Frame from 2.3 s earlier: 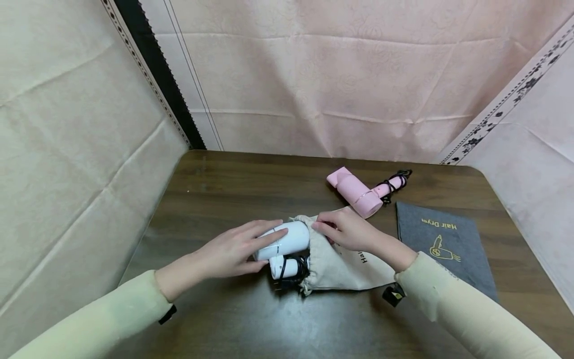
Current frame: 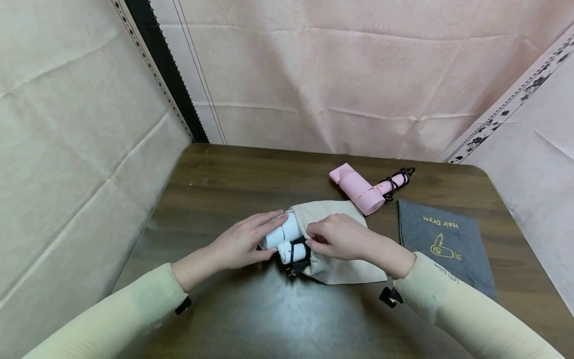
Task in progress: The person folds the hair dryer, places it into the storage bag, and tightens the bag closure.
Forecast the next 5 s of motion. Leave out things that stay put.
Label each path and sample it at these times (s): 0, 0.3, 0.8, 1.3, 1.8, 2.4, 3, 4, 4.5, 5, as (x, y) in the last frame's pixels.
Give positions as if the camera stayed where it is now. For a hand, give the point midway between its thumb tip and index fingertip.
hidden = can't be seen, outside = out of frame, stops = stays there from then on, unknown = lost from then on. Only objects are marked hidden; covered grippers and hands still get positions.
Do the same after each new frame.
white hair dryer: (287, 236) (285, 235) (266, 225) (268, 218) (269, 212) (266, 205) stops
beige drawstring bag: (337, 244) (335, 243) (308, 215) (300, 202) (299, 198) (297, 195) (295, 194) (294, 193) (294, 188) (292, 188)
left hand: (280, 233) (278, 232) (260, 222) (263, 215) (262, 210) (260, 203) (258, 203) (255, 204) stops
right hand: (313, 243) (310, 242) (289, 230) (293, 222) (301, 222) (303, 222) (292, 219) (296, 216) (306, 208) (296, 211)

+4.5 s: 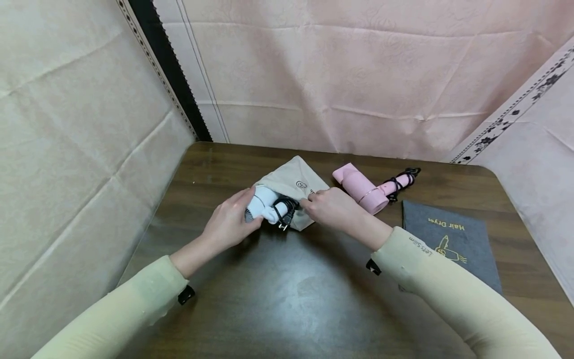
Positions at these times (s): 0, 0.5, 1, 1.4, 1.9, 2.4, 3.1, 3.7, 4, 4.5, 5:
white hair dryer: (267, 205) (265, 206) (267, 205) (266, 203) (266, 203) (270, 214) (269, 218) (265, 216) (265, 214) (267, 209) (270, 209)
beige drawstring bag: (296, 188) (293, 188) (297, 188) (299, 190) (299, 194) (301, 198) (302, 197) (301, 198) (301, 199) (300, 198) (305, 197)
left hand: (256, 202) (254, 203) (256, 203) (257, 201) (259, 201) (264, 209) (266, 216) (258, 216) (260, 214) (264, 206) (271, 206)
right hand: (307, 208) (298, 211) (303, 217) (297, 225) (289, 234) (293, 230) (293, 235) (285, 219) (281, 212) stops

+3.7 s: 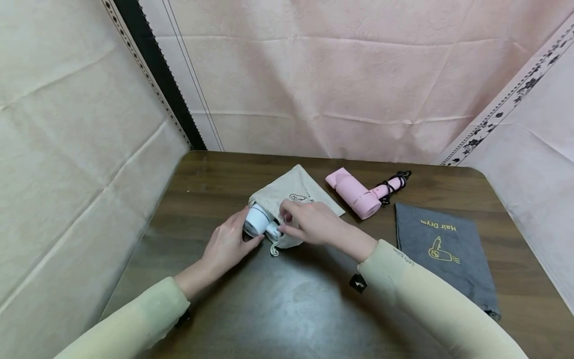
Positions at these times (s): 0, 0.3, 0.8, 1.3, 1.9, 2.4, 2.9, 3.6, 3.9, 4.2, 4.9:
beige drawstring bag: (295, 202) (294, 203) (294, 202) (299, 201) (301, 200) (299, 198) (297, 200) (297, 201) (298, 201) (294, 199) (285, 196)
left hand: (253, 222) (254, 219) (259, 211) (265, 211) (263, 207) (261, 213) (250, 207) (253, 204) (253, 205) (248, 210) (249, 223)
right hand: (280, 223) (275, 216) (272, 209) (274, 213) (275, 217) (271, 217) (284, 227) (296, 234) (294, 232) (295, 222) (314, 219)

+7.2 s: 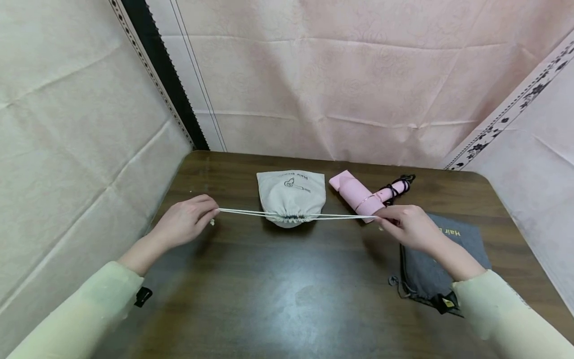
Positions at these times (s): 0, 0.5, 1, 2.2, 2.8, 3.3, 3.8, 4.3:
pink hair dryer: (363, 197) (363, 197) (363, 197) (363, 197) (363, 197) (363, 197) (362, 198) (360, 209)
left hand: (217, 214) (211, 206) (232, 199) (261, 199) (275, 216) (289, 235) (293, 243) (296, 248)
right hand: (375, 223) (376, 213) (351, 200) (366, 208) (364, 196) (352, 195) (355, 197) (355, 212)

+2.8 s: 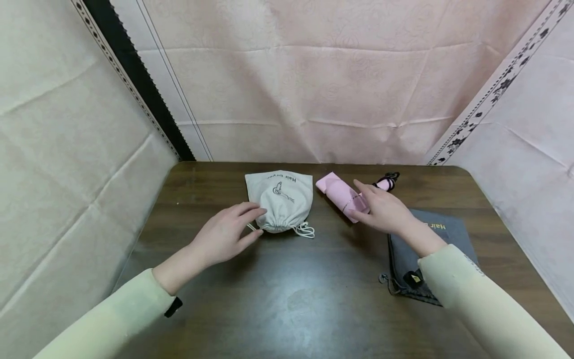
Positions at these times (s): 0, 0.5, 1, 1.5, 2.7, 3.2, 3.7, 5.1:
pink hair dryer: (349, 197) (348, 197) (348, 199) (345, 210) (340, 246) stops
left hand: (262, 222) (277, 240) (282, 248) (285, 253) (304, 260) (327, 254) (338, 250) (336, 251)
right hand: (350, 197) (338, 197) (341, 198) (343, 213) (334, 253) (364, 239) (373, 233) (382, 214)

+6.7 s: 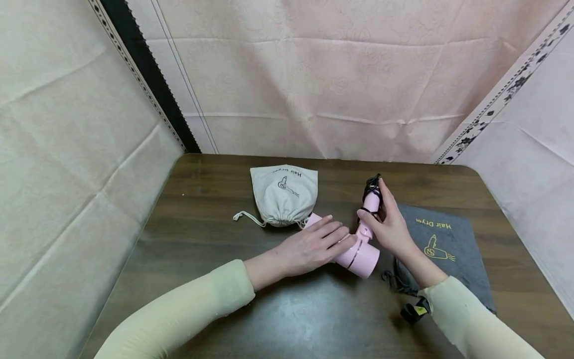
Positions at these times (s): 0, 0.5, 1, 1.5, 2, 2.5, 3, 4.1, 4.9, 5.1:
pink hair dryer: (351, 242) (354, 242) (355, 244) (355, 246) (354, 248) (357, 250) (357, 250) (347, 247) (345, 237) (342, 232)
left hand: (344, 243) (347, 244) (347, 247) (348, 251) (346, 252) (349, 255) (349, 255) (346, 253) (339, 242) (336, 237)
right hand: (369, 194) (371, 193) (371, 195) (364, 200) (360, 199) (358, 198) (357, 198) (349, 211) (371, 215) (373, 217)

